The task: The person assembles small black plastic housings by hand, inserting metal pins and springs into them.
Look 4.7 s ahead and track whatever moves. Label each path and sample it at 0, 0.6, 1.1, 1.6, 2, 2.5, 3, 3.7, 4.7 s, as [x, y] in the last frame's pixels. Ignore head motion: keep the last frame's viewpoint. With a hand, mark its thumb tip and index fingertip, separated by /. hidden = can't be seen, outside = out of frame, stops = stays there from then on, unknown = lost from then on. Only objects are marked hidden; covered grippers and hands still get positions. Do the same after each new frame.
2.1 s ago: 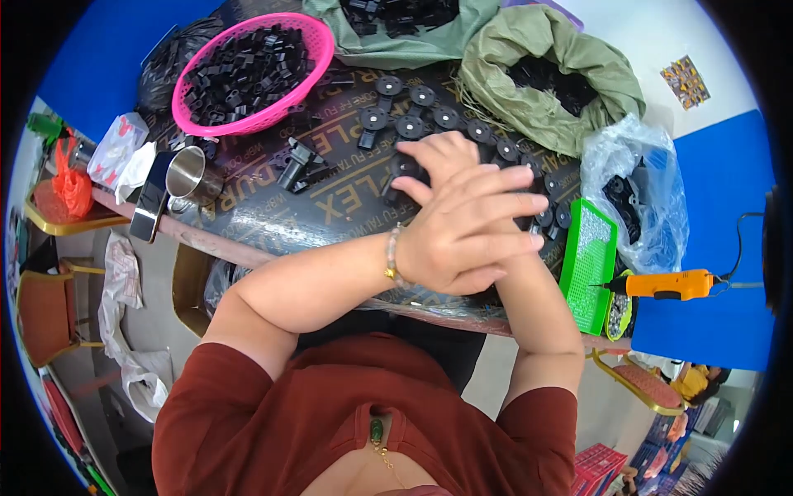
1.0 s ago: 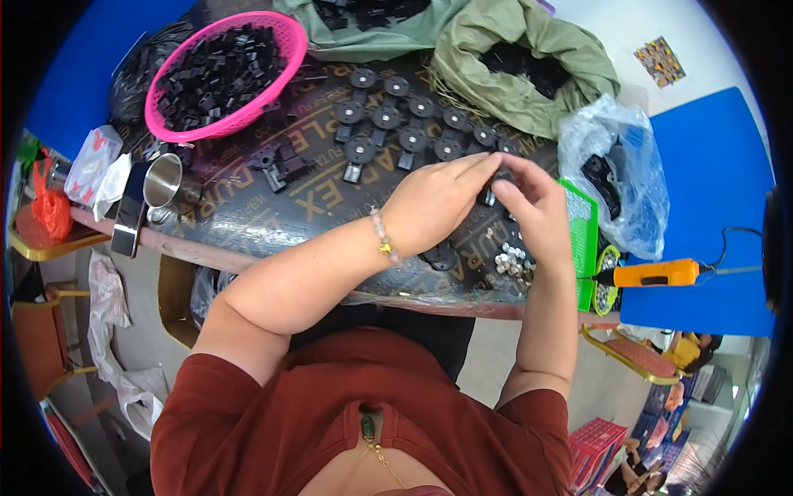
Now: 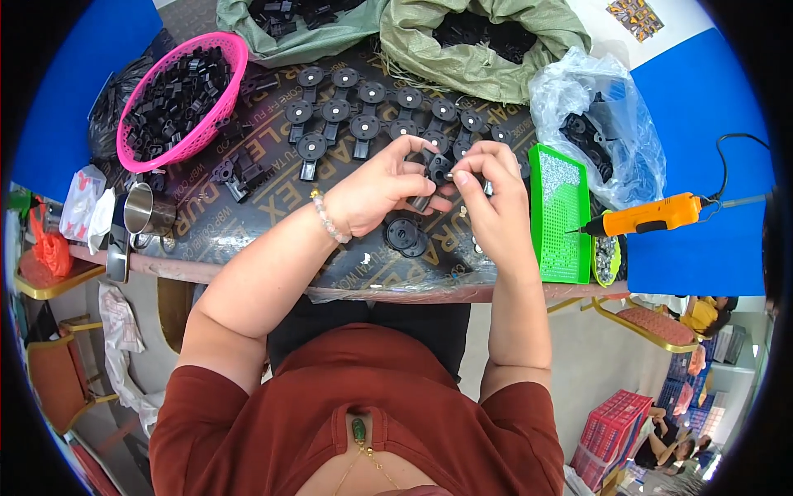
black plastic housing: [435, 170] [401, 147] [410, 151] [421, 162] [415, 142] [272, 95] [273, 97] stops
black plastic housing: hidden hidden hidden hidden hidden hidden hidden [309, 31] [438, 170]
black round plastic cap: [400, 233] [402, 231] [461, 215] [463, 171] [421, 133] [274, 86] [275, 89] stops
left hand: [433, 182]/[441, 154] [410, 133]/[414, 124] [410, 138]/[421, 128] [408, 144]/[429, 137] [407, 135]/[413, 112] [427, 193]/[445, 144] [426, 198]/[449, 148] [377, 130]/[346, 67] [427, 174]/[446, 152]
right hand: [459, 179]/[461, 174] [398, 250]/[416, 205] [448, 231]/[468, 199] [434, 184]/[456, 149] [422, 153]/[434, 112] [271, 101]/[278, 74] [257, 97]/[264, 79] [308, 47]/[325, 29] [481, 231]/[486, 229]

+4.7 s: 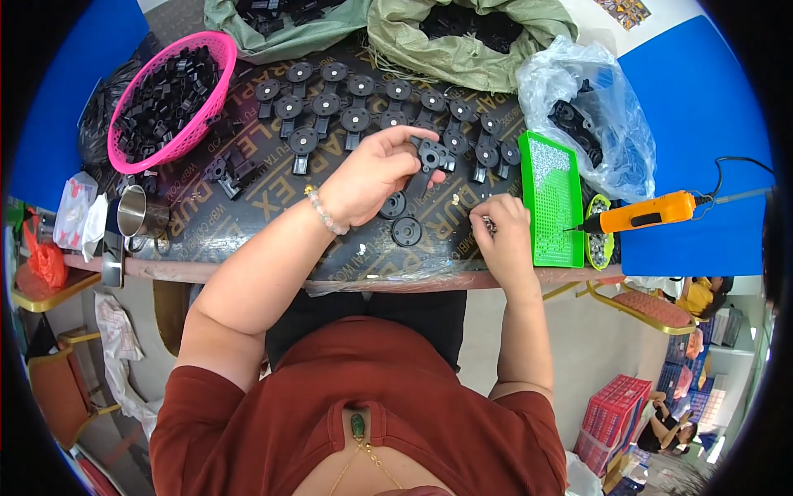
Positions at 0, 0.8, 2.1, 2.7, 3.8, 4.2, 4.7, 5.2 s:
black plastic housing: [430, 159] [405, 148] [420, 159] [369, 159] [345, 157] [336, 157] stops
black plastic housing: [244, 169] [244, 169] [244, 169] [244, 169] [391, 156] [437, 156] [431, 164] [433, 170]
black round plastic cap: [405, 231] [405, 231] [428, 152] [373, 151] [347, 152] [338, 153] stops
left hand: [419, 163]/[437, 141] [413, 141]/[418, 130] [409, 142]/[431, 138] [314, 65]/[334, 50] [365, 125]/[374, 73] [433, 181]/[444, 142] [430, 173]/[438, 144] [435, 183]/[442, 151]
right hand: [475, 219]/[479, 217] [433, 204]/[440, 180] [412, 172]/[438, 135] [359, 167]/[374, 134] [340, 115]/[339, 104] [485, 204]/[486, 197] [482, 239]/[485, 235] [492, 230]/[496, 226]

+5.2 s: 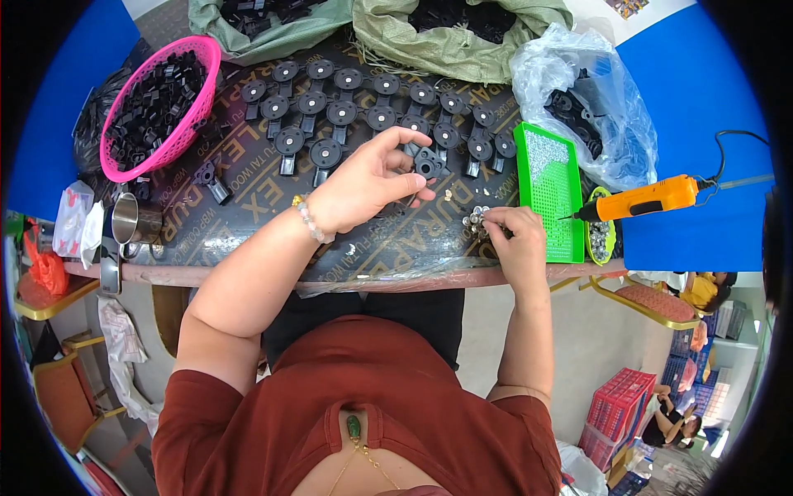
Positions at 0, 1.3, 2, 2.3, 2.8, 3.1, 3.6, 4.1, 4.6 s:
black plastic housing: [425, 165] [371, 123] [389, 137] [403, 145] [409, 160] [408, 158] [367, 174] hidden hidden
black round plastic cap: hidden [382, 203] [447, 241] [452, 232] [415, 151] [412, 147] [367, 165] hidden hidden
left hand: [424, 179]/[431, 145] [378, 109]/[379, 95] [394, 127]/[396, 112] [390, 130]/[407, 121] [399, 143]/[415, 134] [396, 140]/[414, 131] [329, 84]/[349, 69] [357, 138]/[376, 115] [358, 144]/[374, 112]
right hand: [488, 226]/[491, 221] [382, 226]/[386, 184] [453, 260]/[472, 233] [454, 248]/[453, 210] [411, 175]/[426, 134] [412, 170]/[422, 129] [370, 185]/[369, 150] [269, 81]/[265, 65] [240, 75]/[239, 70]

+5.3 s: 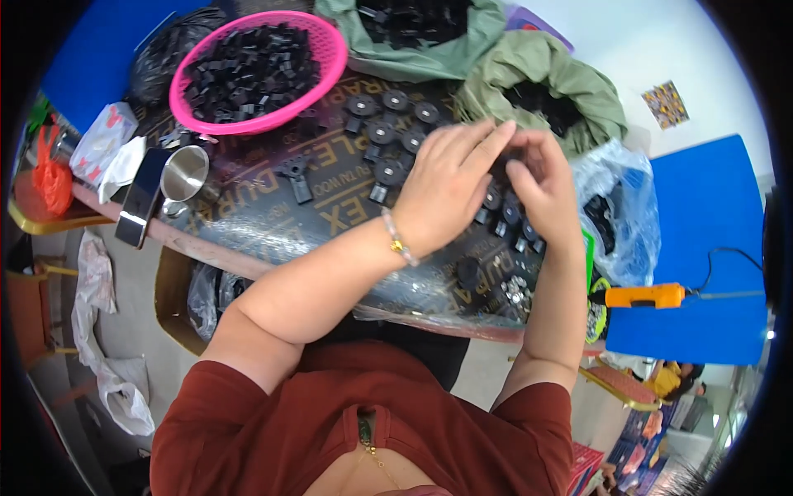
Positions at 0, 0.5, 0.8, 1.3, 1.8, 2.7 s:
black plastic housing: [511, 155] [496, 210] [493, 225] [494, 246] [476, 215] [489, 231]
black round plastic cap: [468, 272] [468, 272] [468, 272] [468, 272] [468, 271] [499, 227]
left hand: [481, 180]/[509, 134] [488, 225]/[498, 190] [487, 243]/[499, 206] [490, 267]/[502, 239] [490, 206]/[490, 201] [486, 201]/[499, 212]
right hand: [506, 162]/[507, 138] [511, 291]/[515, 287] [514, 290]/[518, 288] [508, 252]/[508, 246] [454, 278]/[479, 249] [476, 228]/[508, 219]

